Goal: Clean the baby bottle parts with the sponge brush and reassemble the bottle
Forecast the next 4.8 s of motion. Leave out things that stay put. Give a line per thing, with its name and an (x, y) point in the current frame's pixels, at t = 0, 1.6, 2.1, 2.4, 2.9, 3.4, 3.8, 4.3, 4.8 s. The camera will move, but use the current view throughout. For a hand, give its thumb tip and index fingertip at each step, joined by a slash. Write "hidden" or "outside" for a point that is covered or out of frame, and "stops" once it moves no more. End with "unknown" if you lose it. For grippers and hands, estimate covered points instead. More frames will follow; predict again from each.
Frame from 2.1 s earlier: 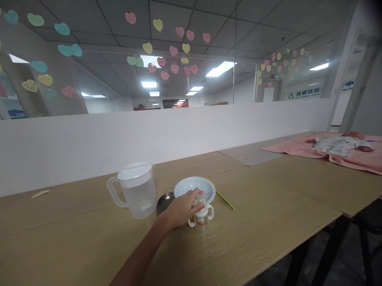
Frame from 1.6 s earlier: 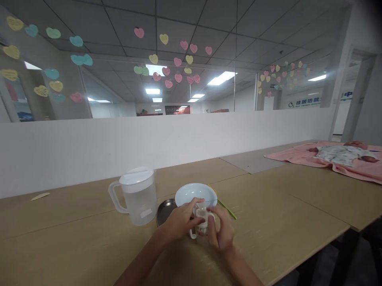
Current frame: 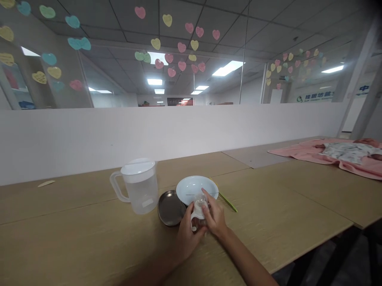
clear bottle cap: (201, 203) (206, 202) (206, 202) (205, 203) (206, 203) (209, 201) (219, 204) (209, 192) (204, 197)
white bottle collar with nipple: (199, 210) (206, 210) stops
left hand: (205, 226)/(198, 202) (208, 232)/(200, 205) stops

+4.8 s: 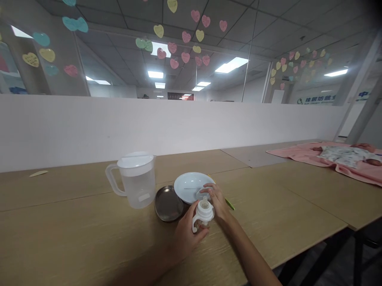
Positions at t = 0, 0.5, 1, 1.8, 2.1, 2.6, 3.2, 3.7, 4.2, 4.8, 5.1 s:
clear bottle cap: (202, 195) (190, 187) stops
white bottle collar with nipple: (205, 207) (204, 204) (201, 204) (202, 205) (205, 205) (212, 190) (196, 175) (197, 183) (205, 180) stops
bottle straw with white weight: hidden hidden hidden hidden hidden (206, 200) (187, 185) hidden hidden hidden hidden
left hand: (205, 230)/(200, 202) (206, 230)/(203, 202) (208, 230)/(205, 219) (209, 230)/(206, 216) (207, 229)/(205, 213) (208, 230)/(207, 214) (206, 231)/(206, 208) stops
right hand: (209, 189)/(201, 191) (202, 206)/(199, 202) (196, 216)/(197, 206) (207, 204)/(205, 176) (210, 203)/(206, 178) (211, 198)/(208, 182) (194, 178)/(195, 171) (194, 181)/(195, 183) (200, 178)/(203, 177) (198, 181)/(205, 182) (198, 181)/(205, 179)

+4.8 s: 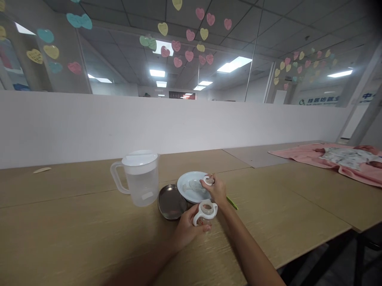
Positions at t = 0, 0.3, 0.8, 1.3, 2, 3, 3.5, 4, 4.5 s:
white bottle collar with nipple: (208, 180) (209, 180) (200, 187) (204, 188) (203, 193) stops
clear plastic pitcher with white lid: (142, 178) (142, 178) (142, 178) (142, 178) (142, 178) (142, 178) (143, 175) (156, 171) (160, 170)
left hand: (212, 230)/(211, 205) (212, 230)/(211, 205) (212, 231)/(211, 210) (213, 231)/(211, 209) (213, 232)/(211, 209) (129, 159)/(119, 156) (150, 168)/(123, 155) (170, 182)/(165, 156) (172, 180)/(165, 153)
right hand: (201, 180)/(208, 181) (202, 180)/(209, 178) (196, 191)/(194, 177) (200, 188)/(200, 184) (201, 183)/(203, 191) (218, 184)/(217, 189) stops

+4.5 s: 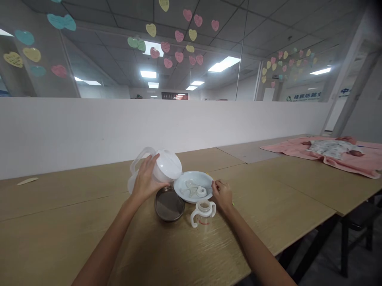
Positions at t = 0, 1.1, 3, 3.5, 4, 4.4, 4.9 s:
bottle straw with white weight: (191, 188) (191, 188) (191, 188) (192, 184) (182, 171) (188, 167) (194, 169)
clear plastic pitcher with white lid: (155, 172) (168, 180) (132, 191) stops
yellow sponge brush with green handle: hidden hidden hidden (222, 175) (213, 173) (209, 174) (207, 178)
left hand: (168, 182)/(159, 155) (178, 203)/(177, 162) (196, 188)/(188, 188) (187, 184)/(187, 186) (190, 169)/(189, 164) (190, 161)/(188, 158) (194, 163)/(191, 160)

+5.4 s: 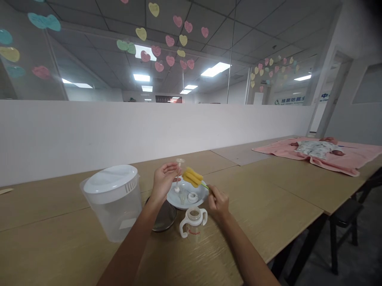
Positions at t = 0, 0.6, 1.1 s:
bottle straw with white weight: (178, 175) (164, 194) hidden
left hand: (182, 168)/(178, 166) (163, 182)/(167, 179) unknown
right hand: (211, 193)/(205, 188) (214, 188)/(212, 184) (213, 189)/(212, 186)

